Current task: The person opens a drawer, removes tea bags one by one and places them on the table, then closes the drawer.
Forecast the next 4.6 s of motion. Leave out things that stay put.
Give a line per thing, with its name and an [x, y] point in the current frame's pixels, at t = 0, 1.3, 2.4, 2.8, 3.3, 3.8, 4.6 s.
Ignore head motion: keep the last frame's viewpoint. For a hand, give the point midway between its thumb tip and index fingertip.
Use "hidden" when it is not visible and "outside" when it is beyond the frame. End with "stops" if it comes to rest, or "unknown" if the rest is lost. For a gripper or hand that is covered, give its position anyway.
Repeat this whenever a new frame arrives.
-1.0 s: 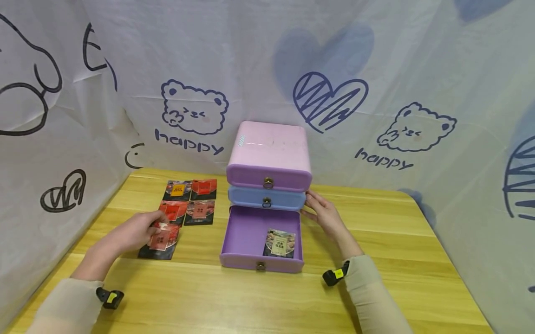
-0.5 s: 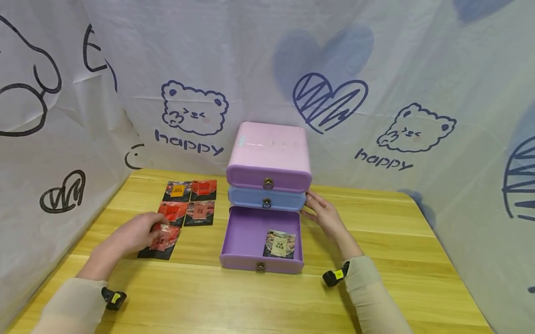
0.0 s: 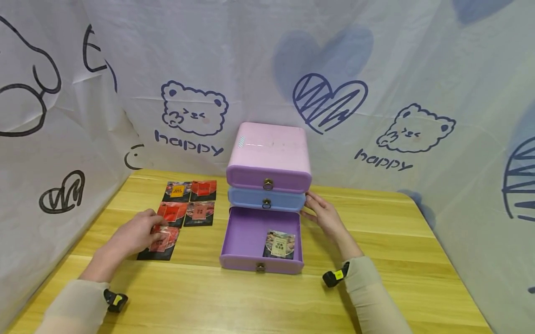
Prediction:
left hand: [171, 229] [172, 232] [205, 207] [233, 211] [260, 231] [270, 244] [275, 246]

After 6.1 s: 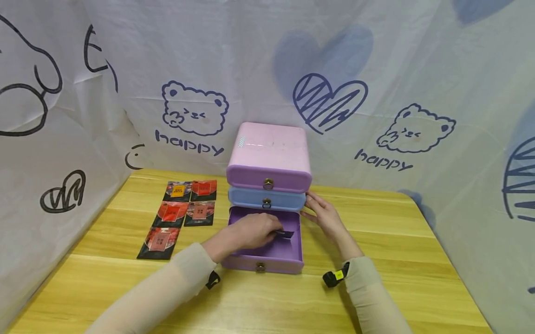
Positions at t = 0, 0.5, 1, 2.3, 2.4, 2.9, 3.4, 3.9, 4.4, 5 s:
cream and black tea bag: [281, 234] [275, 228] [260, 224] [203, 232] [202, 232] [198, 234] [197, 236] [197, 239] stops
left hand: [276, 231] [272, 226] [258, 223] [200, 232] [199, 232] [196, 234] [198, 241] [199, 244] [200, 246] [206, 244]

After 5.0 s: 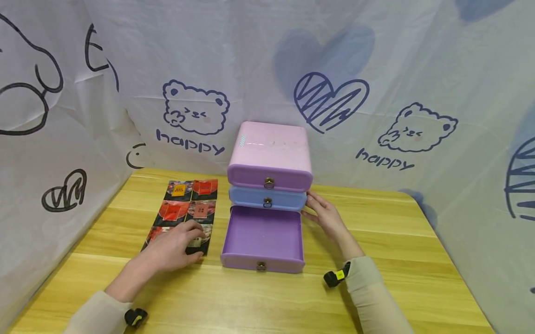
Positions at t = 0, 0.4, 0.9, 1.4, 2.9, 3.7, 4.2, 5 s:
left hand: [206, 243] [217, 235] [240, 245] [263, 267] [269, 274] [265, 271] stops

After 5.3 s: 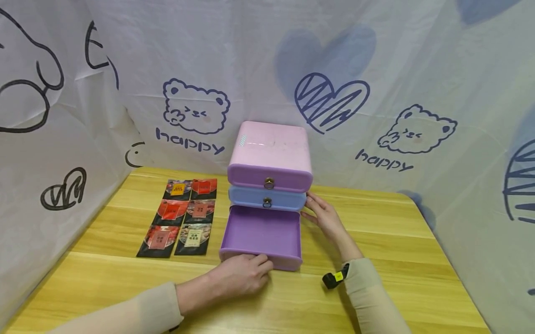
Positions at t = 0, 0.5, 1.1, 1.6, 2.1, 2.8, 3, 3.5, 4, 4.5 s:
purple plastic drawer: [262, 239] [262, 236] [262, 231] [262, 228] [263, 225] [265, 220] [265, 219] [266, 216] [266, 214] hidden
left hand: [261, 268] [261, 263] [262, 255] [261, 248] [261, 240] [264, 229] [264, 226] [267, 220] [267, 218] unknown

